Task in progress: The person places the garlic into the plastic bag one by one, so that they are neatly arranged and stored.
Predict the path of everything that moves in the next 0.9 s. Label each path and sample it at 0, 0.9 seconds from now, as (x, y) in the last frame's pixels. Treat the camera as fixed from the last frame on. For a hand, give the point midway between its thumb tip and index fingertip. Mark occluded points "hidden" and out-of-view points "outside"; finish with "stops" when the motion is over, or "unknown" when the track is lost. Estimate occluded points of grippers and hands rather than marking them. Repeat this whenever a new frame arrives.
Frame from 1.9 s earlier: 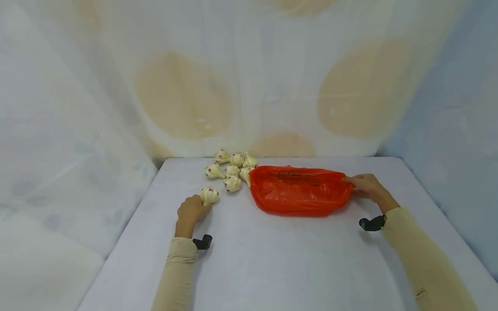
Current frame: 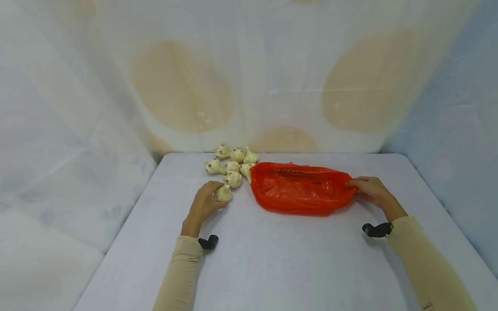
white garlic bulb: (223, 194) (244, 172)
left hand: (227, 194) (248, 173)

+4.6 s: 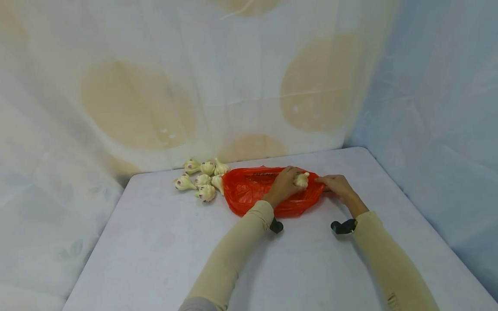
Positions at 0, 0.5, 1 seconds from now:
left hand: (305, 180) (299, 176) (282, 166)

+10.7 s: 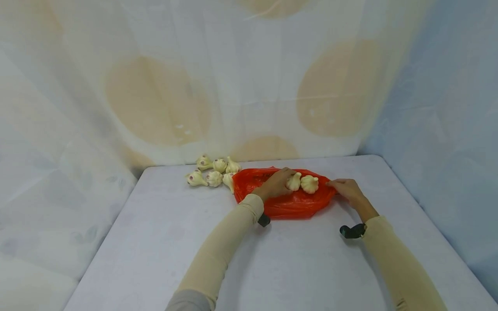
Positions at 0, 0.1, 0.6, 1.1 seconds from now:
left hand: (297, 182) (296, 182) (293, 181) (274, 172)

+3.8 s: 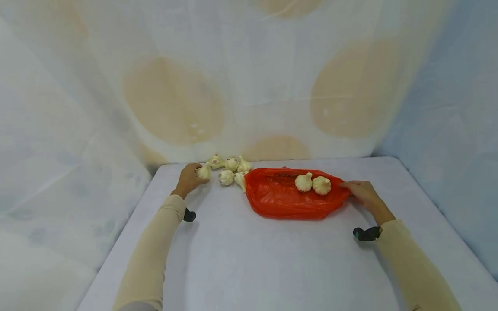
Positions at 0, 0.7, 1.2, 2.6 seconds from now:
white garlic bulb: (203, 173) (206, 178) (206, 176) (240, 156)
left hand: (207, 173) (210, 178) (209, 175) (243, 156)

